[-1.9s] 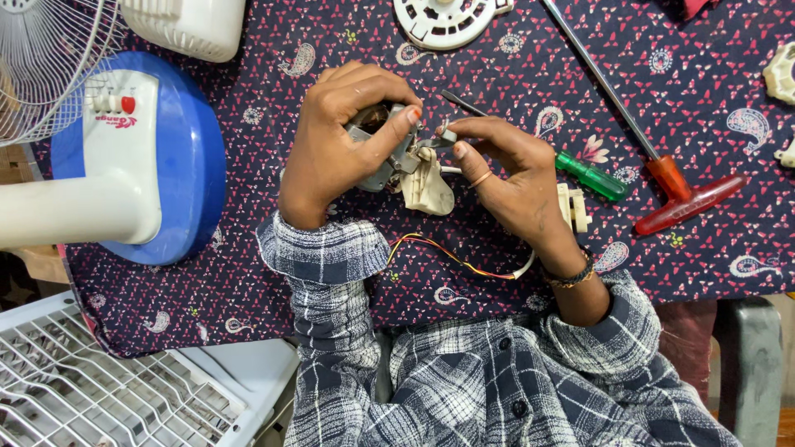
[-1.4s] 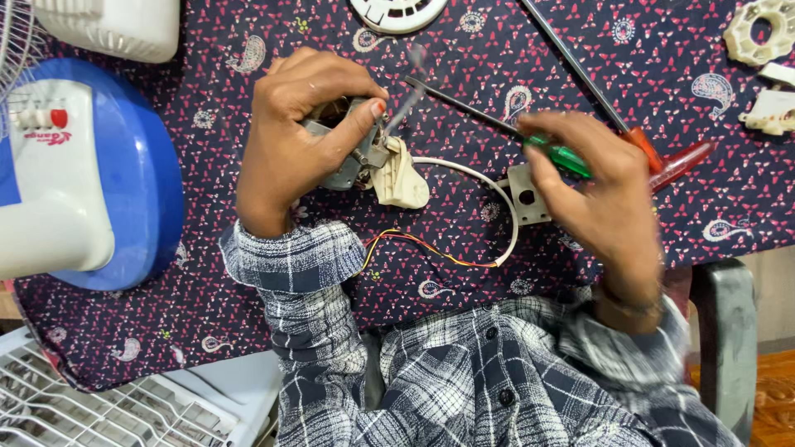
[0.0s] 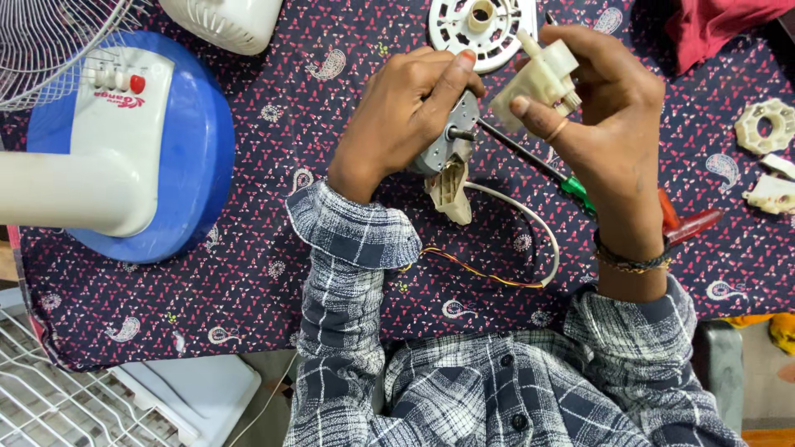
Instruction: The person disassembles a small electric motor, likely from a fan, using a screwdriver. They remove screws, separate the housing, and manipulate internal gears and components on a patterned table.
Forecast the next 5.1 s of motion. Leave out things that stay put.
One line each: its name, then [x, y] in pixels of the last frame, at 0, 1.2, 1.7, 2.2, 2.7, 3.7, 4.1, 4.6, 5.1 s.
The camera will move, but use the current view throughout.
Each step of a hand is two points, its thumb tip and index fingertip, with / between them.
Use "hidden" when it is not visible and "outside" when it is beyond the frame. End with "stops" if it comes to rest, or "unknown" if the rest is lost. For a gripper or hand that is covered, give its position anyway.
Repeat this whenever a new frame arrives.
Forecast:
grey metal fan motor with bracket, link arm and cable: [441, 130] [431, 131] [428, 140] [425, 147] [439, 131] [433, 146] [441, 122] [468, 129] [447, 137]
cream plastic oscillation gearbox: [539, 84] [466, 131] [455, 148] [448, 167] [447, 168] [463, 164] [474, 132] [519, 135] [480, 157]
left hand: [466, 60]/[472, 87] [438, 55]/[477, 84] [468, 220]/[475, 110] [454, 203]/[457, 123] [451, 239]/[461, 110] [472, 213]/[467, 125] [472, 166]/[472, 105] [473, 125]/[489, 84] [479, 213]/[480, 88]
right hand: [509, 104]/[538, 31] [465, 158]/[452, 129] [449, 185]/[494, 123] [437, 219]/[460, 159] [439, 213]/[462, 157] [474, 218]/[499, 149] [499, 203]/[513, 156] [503, 214]/[514, 175] [502, 213]/[515, 169]

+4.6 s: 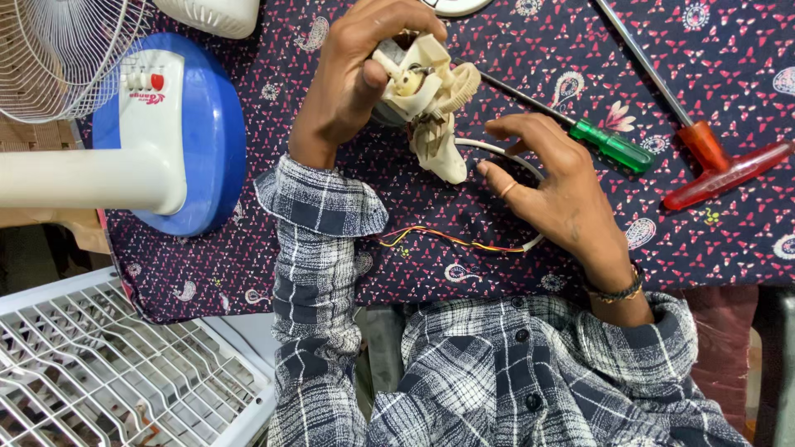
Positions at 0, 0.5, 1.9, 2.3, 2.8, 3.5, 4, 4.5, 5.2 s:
grey metal fan motor with bracket, link arm and cable: [400, 84] [391, 96] [384, 95] [390, 127] [388, 111] [397, 102] [395, 101] [396, 88] [398, 66]
cream plastic oscillation gearbox: [425, 82] [411, 116] [388, 140] [400, 151] [404, 139] [414, 121] [411, 119] [419, 102] [428, 88]
left hand: [371, 79]/[436, 30] [433, 173]/[422, 37] [395, 176]/[363, 93] [411, 181]/[374, 97] [421, 172]/[387, 79] [424, 152]/[406, 68] [424, 150]/[407, 64] [433, 137]/[412, 47] [363, 120]/[422, 32]
right hand: [483, 173]/[491, 128] [472, 171]/[480, 121] [489, 159]/[490, 137] [422, 94]/[424, 81] [467, 107]/[443, 75] [458, 122]/[446, 106] [459, 113]/[445, 100] [473, 90]/[461, 82] [471, 106]/[491, 32]

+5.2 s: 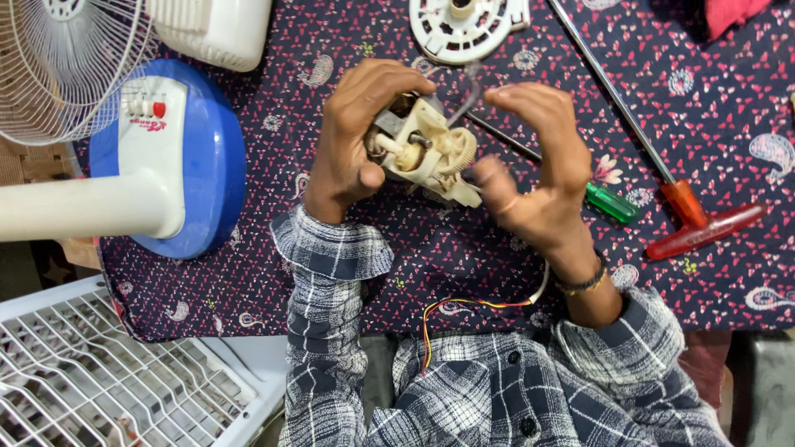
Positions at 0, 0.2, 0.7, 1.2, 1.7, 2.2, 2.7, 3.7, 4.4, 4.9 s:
grey metal fan motor with bracket, link arm and cable: [404, 124] [397, 130] [390, 156] [391, 158] [391, 157] [397, 156] [391, 154] [378, 160] [385, 154] [384, 158]
cream plastic oscillation gearbox: [432, 145] [432, 146] [449, 168] [452, 163] [449, 146] [428, 142] [433, 137] [431, 140] [422, 146] [416, 152]
left hand: [371, 183]/[425, 87] [327, 172]/[432, 77] [334, 180]/[425, 97] [340, 173]/[429, 102] [343, 167]/[427, 98] [342, 174]/[430, 93] [360, 172]/[429, 99] [345, 175]/[424, 101] stops
right hand: [472, 160]/[492, 95] [414, 193]/[458, 111] [429, 202]/[457, 130] [497, 197]/[431, 147] [499, 190]/[425, 137] [492, 158]/[416, 158] [482, 152]/[421, 173] [412, 175]/[473, 98] [420, 176]/[448, 103] [418, 185]/[434, 106]

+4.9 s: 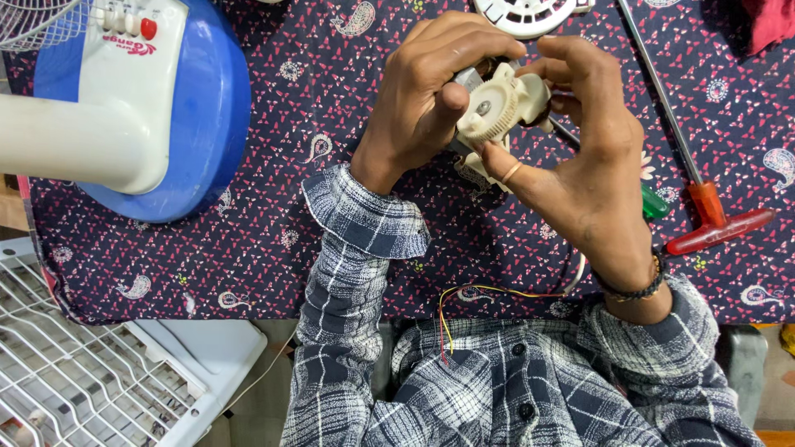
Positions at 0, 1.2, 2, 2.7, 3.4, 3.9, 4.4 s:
grey metal fan motor with bracket, link arm and cable: [470, 103] [489, 102] [499, 94] [491, 92] [485, 82] [501, 128] [495, 131]
cream plastic oscillation gearbox: [502, 104] [508, 107] [508, 107] [483, 139] [479, 155] [618, 130] [607, 123]
left hand: [455, 103]/[514, 51] [478, 105]/[519, 52] [479, 111]/[523, 53] [450, 171]/[494, 52] [443, 190]/[485, 77] [464, 154]/[506, 80] [486, 117]/[517, 59]
right hand: [486, 144]/[550, 51] [488, 145]/[554, 65] [494, 143]/[541, 77] [476, 183]/[547, 91] [463, 194]/[525, 127] [583, 170]/[660, 96] [639, 128]/[595, 87]

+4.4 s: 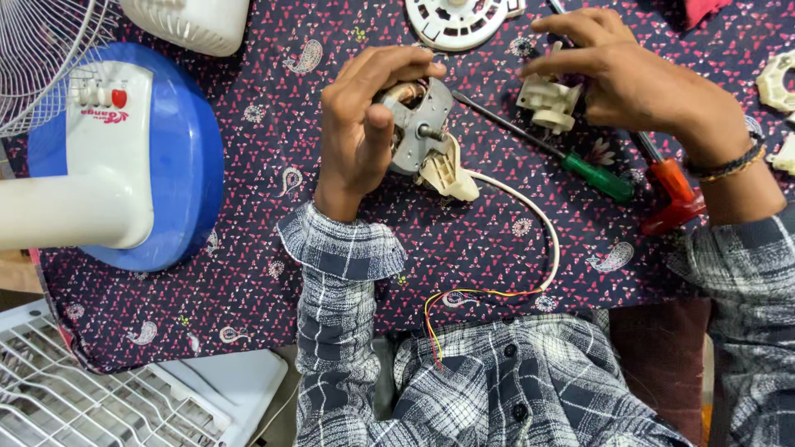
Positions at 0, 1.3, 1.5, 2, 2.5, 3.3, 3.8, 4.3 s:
grey metal fan motor with bracket, link arm and cable: [412, 124] [417, 119] [418, 117] [414, 102] [413, 97] [412, 74] [413, 78] [414, 93]
cream plastic oscillation gearbox: [549, 99] [557, 73] [557, 68] [458, 128] [441, 119] [441, 109] [441, 113] [438, 117]
left hand: [383, 112]/[428, 55] [376, 116]/[433, 56] [377, 111]/[434, 57] [371, 122]/[431, 48] [364, 124]/[430, 51] [412, 80]/[435, 43] [431, 95]/[451, 60] [440, 120]/[447, 62]
right hand: [581, 98]/[528, 68] [546, 104]/[569, 62] [537, 97]/[564, 51] [444, 174]/[491, 62] [429, 168]/[470, 60] [420, 158]/[456, 81] stops

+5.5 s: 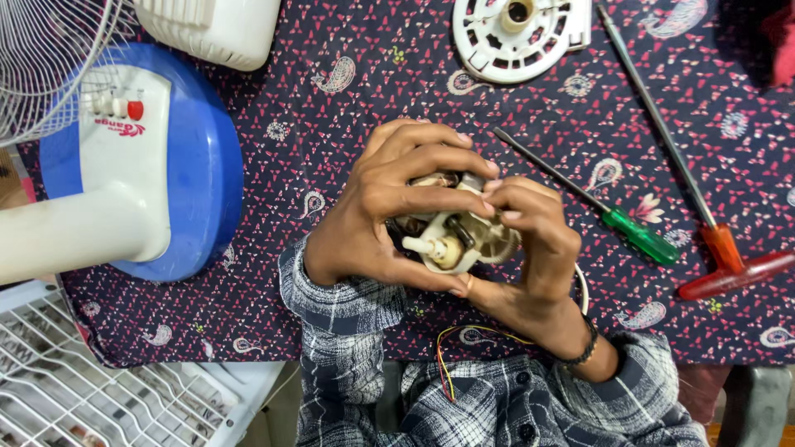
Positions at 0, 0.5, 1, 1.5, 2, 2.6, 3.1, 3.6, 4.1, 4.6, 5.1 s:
grey metal fan motor with bracket, link arm and cable: [437, 201] [440, 188] [437, 211] [414, 249] [404, 248] [421, 253] [432, 204] [435, 195] [447, 194] [461, 195] [475, 195]
cream plastic oscillation gearbox: [460, 236] [465, 222] [465, 237] hidden hidden [450, 283] [458, 245] [457, 235] [467, 233] [473, 246] [477, 245]
left hand: [459, 293]/[487, 212] [462, 276]/[487, 192] [460, 291]/[483, 218] [459, 302]/[472, 218] [453, 292]/[466, 196] [454, 305]/[479, 222] [460, 293]/[471, 219] [451, 316]/[472, 202] [462, 299]/[480, 213] [467, 314]/[489, 224] [475, 310]/[484, 223]
right hand: [437, 279]/[508, 209] [491, 261]/[521, 200] [504, 266]/[525, 208] [459, 308]/[395, 285] [427, 292]/[439, 279] [465, 288]/[430, 255] [503, 283]/[493, 220] [455, 290]/[481, 202] [521, 260]/[550, 163] [629, 208]/[651, 160] [591, 222]/[596, 191]

